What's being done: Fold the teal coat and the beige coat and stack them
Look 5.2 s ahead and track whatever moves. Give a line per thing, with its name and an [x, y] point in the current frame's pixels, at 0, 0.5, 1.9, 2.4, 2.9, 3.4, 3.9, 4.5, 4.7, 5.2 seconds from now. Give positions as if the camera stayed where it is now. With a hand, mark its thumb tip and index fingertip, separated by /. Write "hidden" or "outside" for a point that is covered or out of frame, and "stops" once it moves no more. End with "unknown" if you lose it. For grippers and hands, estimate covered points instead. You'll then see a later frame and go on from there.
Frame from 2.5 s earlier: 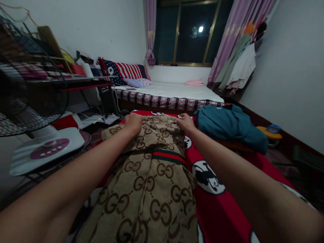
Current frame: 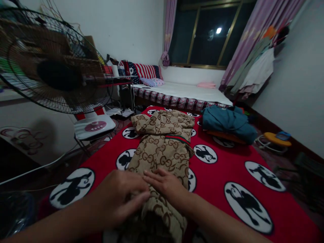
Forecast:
beige patterned coat: [162, 152] [162, 152] [164, 144] [172, 147] [167, 153] [171, 149] [180, 157] [180, 152] [180, 148] [177, 140]
left hand: [146, 195]/[148, 196] [166, 167]/[170, 159] [156, 140]/[153, 133] [167, 136]/[168, 133] [153, 130]/[151, 126] [153, 108]/[151, 107] [153, 159]/[161, 166] [184, 140]/[186, 136] [189, 145]/[186, 138] [178, 135]/[178, 137]
right hand: [153, 189]/[141, 179] [176, 154]/[173, 146] unknown

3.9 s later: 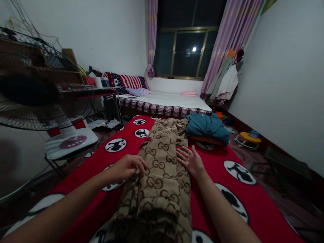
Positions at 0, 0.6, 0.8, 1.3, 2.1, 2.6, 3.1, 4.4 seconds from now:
beige patterned coat: [162, 165] [165, 160] [165, 156] [161, 148] [165, 155] [164, 157] [163, 164] [163, 164]
left hand: [137, 171]/[145, 177] [169, 147]/[170, 143] [173, 152]/[170, 145] [162, 143]/[162, 145] [161, 146]/[162, 138] [163, 146]/[161, 136] [160, 145]/[162, 138] [137, 174]/[151, 174]
right hand: [192, 145]/[182, 148] [174, 151]/[173, 151] [181, 129]/[181, 125] unknown

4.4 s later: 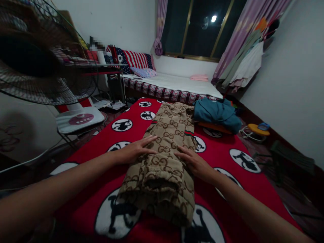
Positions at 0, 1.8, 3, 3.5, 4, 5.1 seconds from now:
beige patterned coat: [166, 148] [167, 149] [169, 124] [167, 125] [171, 124] [174, 153]
right hand: [187, 163]/[174, 154] [188, 152]/[178, 148] [181, 128]/[180, 125] [179, 113]/[179, 106] [183, 119]/[184, 115] [198, 165]/[193, 155]

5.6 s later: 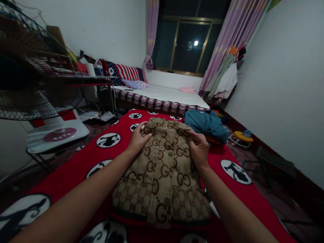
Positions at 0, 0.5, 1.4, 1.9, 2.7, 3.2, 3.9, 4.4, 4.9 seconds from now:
beige patterned coat: [163, 170] [162, 176] [161, 177] [161, 177] [160, 174] [162, 174] [155, 150] [179, 166] [179, 170]
left hand: [152, 137]/[149, 126] [164, 141]/[165, 134] [164, 144]/[162, 135] [163, 147]/[161, 135] [131, 172]/[124, 178] [130, 198]/[126, 173] [149, 170]/[140, 123] outside [153, 157]/[150, 149]
right hand: [188, 142]/[185, 135] [169, 144]/[170, 136] [170, 144]/[176, 138] [170, 146]/[175, 138] [174, 148]/[173, 146] [143, 150]/[131, 149] [171, 111]/[169, 109] [216, 160]/[208, 159] [194, 153]/[200, 144]

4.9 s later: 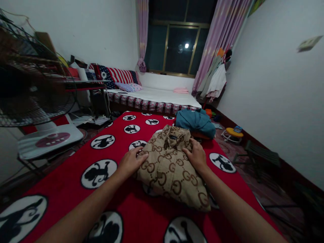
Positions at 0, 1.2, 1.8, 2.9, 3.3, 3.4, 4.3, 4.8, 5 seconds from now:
beige patterned coat: [171, 164] [176, 164] [175, 169] stops
left hand: [146, 154]/[143, 147] [169, 137]/[169, 141] [165, 136]/[164, 134] [162, 134]/[156, 130] [165, 137]/[167, 130] [170, 139]/[172, 132] [173, 137]/[175, 136] [175, 138]/[177, 136] [171, 135]/[173, 133]
right hand: [184, 148]/[189, 139] [183, 142]/[184, 140] [199, 142]/[198, 151] [180, 135]/[184, 126] [195, 144]/[197, 146] [196, 143]/[197, 145] [201, 137]/[202, 139] [194, 147]/[195, 150] [193, 153]/[189, 149]

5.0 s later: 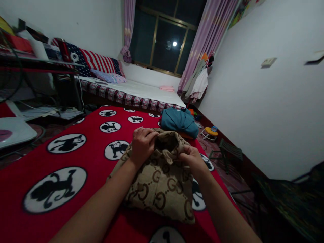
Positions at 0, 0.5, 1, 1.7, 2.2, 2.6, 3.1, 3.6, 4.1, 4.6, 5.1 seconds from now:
beige patterned coat: [159, 175] [159, 174] [159, 172] [158, 169] [158, 169] [158, 169] [158, 171] [163, 172] [161, 176] stops
left hand: [157, 136]/[159, 135] [159, 138]/[159, 138] [151, 139]/[155, 132] [159, 142]/[161, 137] [154, 157]/[154, 143] [156, 192]/[162, 169] [127, 171]/[121, 157] unknown
right hand: [179, 156]/[175, 152] [185, 145]/[186, 137] [174, 142]/[171, 138] [164, 145]/[164, 137] [165, 156]/[165, 146] [160, 193]/[161, 170] [183, 173]/[190, 161] [186, 161]/[185, 149] [166, 156]/[166, 147] [183, 167]/[186, 155] [175, 229]/[174, 198]

